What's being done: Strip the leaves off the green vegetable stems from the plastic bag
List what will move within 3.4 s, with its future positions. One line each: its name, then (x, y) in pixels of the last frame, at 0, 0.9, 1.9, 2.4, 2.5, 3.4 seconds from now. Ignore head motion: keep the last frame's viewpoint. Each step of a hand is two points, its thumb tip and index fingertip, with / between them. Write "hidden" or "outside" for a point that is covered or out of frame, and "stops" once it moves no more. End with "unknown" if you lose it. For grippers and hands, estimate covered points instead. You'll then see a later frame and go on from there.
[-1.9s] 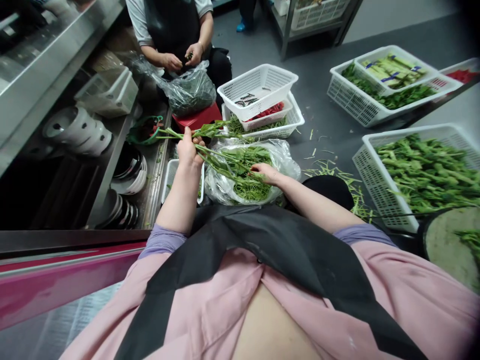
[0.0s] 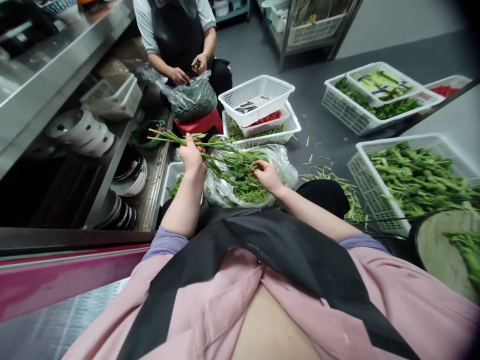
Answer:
bunch of leafy green stems: (199, 148) (199, 154) (193, 155) stops
left hand: (187, 131)/(195, 142) (184, 132)/(190, 145) (170, 133)/(177, 147) (174, 132)/(184, 142) (171, 128)/(183, 139) (181, 130)/(189, 145)
right hand: (254, 172)/(249, 168) (237, 179)/(232, 177) (249, 171)/(252, 171) (237, 179)/(236, 188) (235, 190)/(236, 192) (252, 186)/(246, 178)

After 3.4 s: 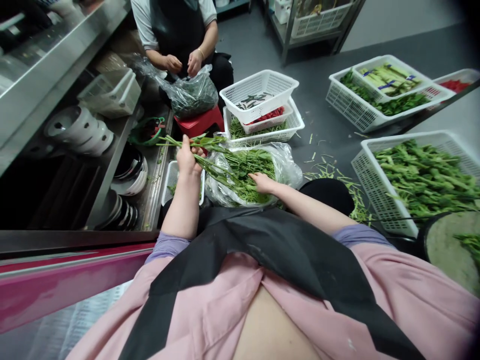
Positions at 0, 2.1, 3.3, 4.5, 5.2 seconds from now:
bunch of leafy green stems: (197, 152) (217, 163) (245, 156) (228, 181) (238, 167)
left hand: (182, 128)/(190, 144) (227, 143)/(228, 154) unknown
right hand: (254, 186)/(248, 177) (250, 165)/(254, 165) (248, 164)/(253, 166) (256, 180)/(254, 178) (252, 177)/(250, 176)

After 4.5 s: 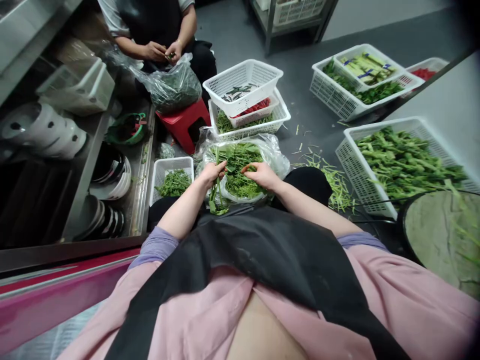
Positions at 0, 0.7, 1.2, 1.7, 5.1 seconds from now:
bunch of leafy green stems: (217, 178) (226, 163) (257, 160) (252, 154) (226, 173)
left hand: (226, 159)/(225, 168) (243, 148)/(233, 156) (273, 154)/(263, 159) (268, 144)/(253, 150) unknown

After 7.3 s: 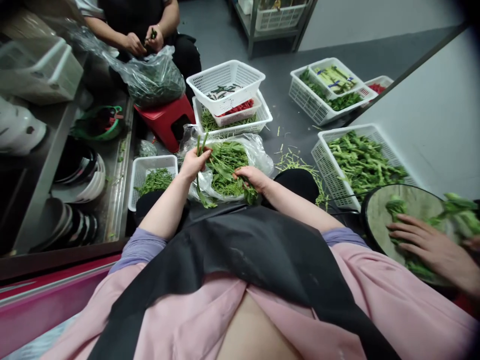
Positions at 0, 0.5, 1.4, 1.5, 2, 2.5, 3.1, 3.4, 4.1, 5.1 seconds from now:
bunch of leafy green stems: (200, 165) (201, 165) (210, 166) (213, 169) (200, 171) (196, 175) (201, 170) (208, 169) (204, 154) (212, 158)
handful of green leaves: (248, 190) (255, 178) (247, 181) (247, 184) (245, 188) (262, 181) (239, 196) (236, 196) hidden (245, 191)
left hand: (212, 151)/(209, 152) (216, 162)/(212, 161) (226, 169)/(224, 169) (230, 171)/(227, 171) (209, 147)/(209, 154) (198, 158)/(202, 159) (198, 148)/(204, 151) (194, 143)/(197, 146) (201, 136)/(203, 145) (210, 146)/(211, 150)
right hand: (234, 174)/(236, 178) (247, 159)/(249, 163) (238, 163)/(245, 167) (240, 162)/(244, 166) (231, 171)/(229, 168) (253, 156)/(259, 159) (221, 181)/(223, 182) (218, 183)/(224, 186) unknown

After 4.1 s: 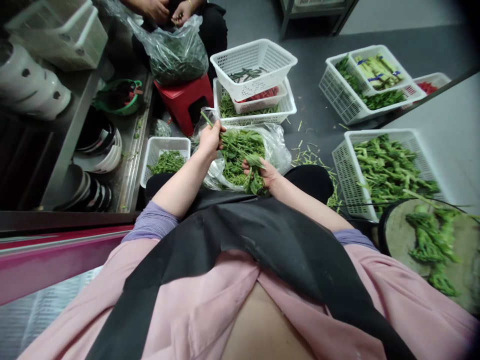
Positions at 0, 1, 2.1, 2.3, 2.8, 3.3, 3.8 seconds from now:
bunch of leafy green stems: (221, 137) (230, 142) hidden hidden hidden hidden hidden
handful of green leaves: hidden (257, 181) (262, 185) (263, 186) (238, 165) stops
left hand: (220, 117)/(221, 127) (229, 129)/(230, 133) (232, 182)/(231, 178) (230, 184)/(227, 181) (240, 153)/(243, 157) (245, 166)/(243, 165) (244, 172)/(242, 171)

